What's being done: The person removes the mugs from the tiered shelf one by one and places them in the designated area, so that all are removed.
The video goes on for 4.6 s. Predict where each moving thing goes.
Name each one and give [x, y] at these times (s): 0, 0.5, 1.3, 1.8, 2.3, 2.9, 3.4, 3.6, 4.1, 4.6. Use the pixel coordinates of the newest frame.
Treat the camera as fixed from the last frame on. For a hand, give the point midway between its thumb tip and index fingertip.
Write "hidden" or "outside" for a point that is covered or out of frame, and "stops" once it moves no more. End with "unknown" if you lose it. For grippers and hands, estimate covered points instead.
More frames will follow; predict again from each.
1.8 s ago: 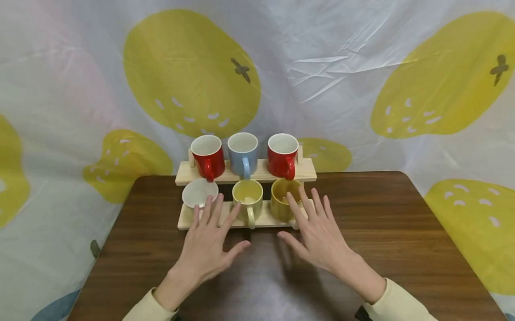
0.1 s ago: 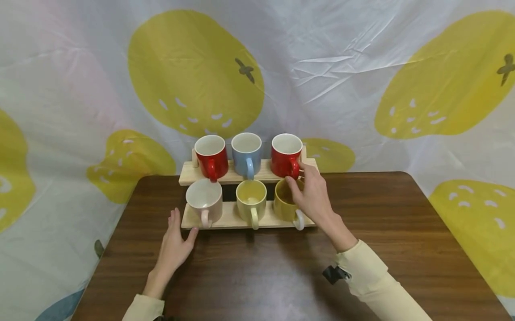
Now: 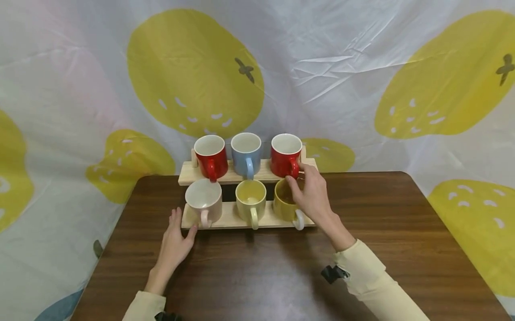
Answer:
red mug: [286, 155] [286, 155] [290, 153] [304, 142] [321, 139] [340, 142] [340, 154] [342, 158] [339, 165] [338, 171]
right hand: [293, 171] [294, 173] [299, 170] [312, 160] [328, 158] [345, 161] [347, 171] [347, 174] [344, 181] [341, 187]

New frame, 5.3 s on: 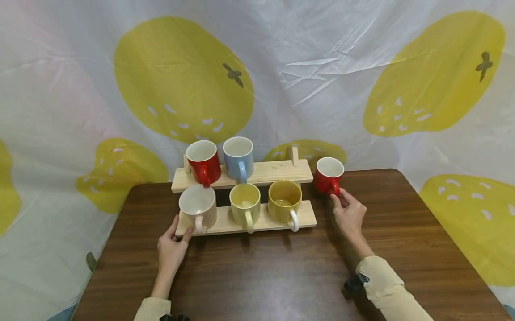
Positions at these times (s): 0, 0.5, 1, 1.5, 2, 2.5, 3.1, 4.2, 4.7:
right hand: [331, 190] [330, 193] [330, 194] [332, 193] [335, 181] [325, 177] [301, 169] [249, 170] [246, 173]

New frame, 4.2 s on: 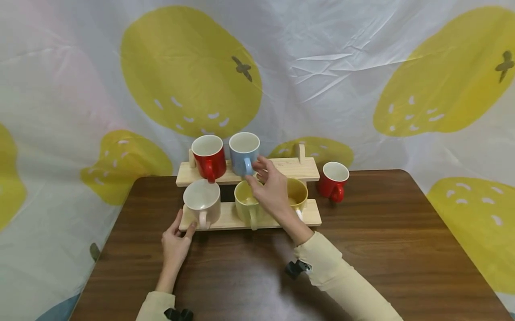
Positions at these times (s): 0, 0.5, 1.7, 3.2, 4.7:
light blue mug: [244, 153] [244, 153] [252, 145] [305, 149] [349, 159]
right hand: [255, 167] [251, 170] [259, 165] [310, 171] [351, 180]

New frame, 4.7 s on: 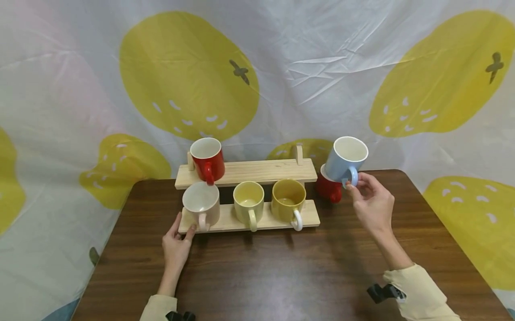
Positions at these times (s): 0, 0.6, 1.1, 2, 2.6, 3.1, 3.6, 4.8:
light blue mug: [346, 160] [364, 164] [372, 169] [367, 175] [363, 180] stops
right hand: [348, 180] [364, 182] [373, 186] [368, 189] [364, 192] [365, 194] [367, 192] [321, 167]

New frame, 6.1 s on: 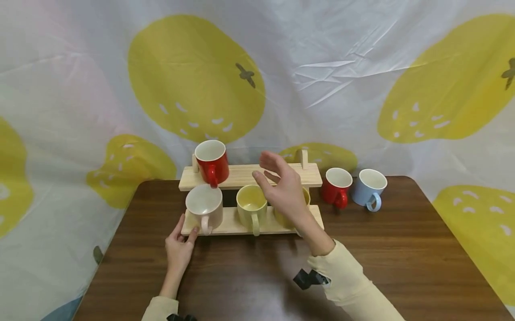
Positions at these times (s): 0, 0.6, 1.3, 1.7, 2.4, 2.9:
red mug: [212, 161] [212, 161] [211, 161] [212, 161] [215, 161] [221, 153]
right hand: [260, 163] [228, 170] [215, 178] [219, 178] [228, 173] [235, 169]

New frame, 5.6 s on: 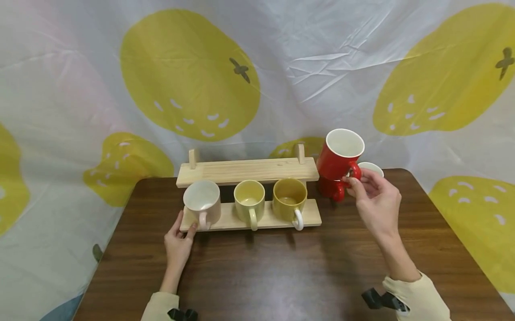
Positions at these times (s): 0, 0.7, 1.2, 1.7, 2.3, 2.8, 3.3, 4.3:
red mug: [340, 155] [372, 155] [393, 154] [402, 154] [408, 158] [407, 168] [401, 176] [400, 182]
right hand: [346, 175] [374, 176] [393, 175] [400, 172] [410, 173] [410, 182] [405, 189] [412, 192]

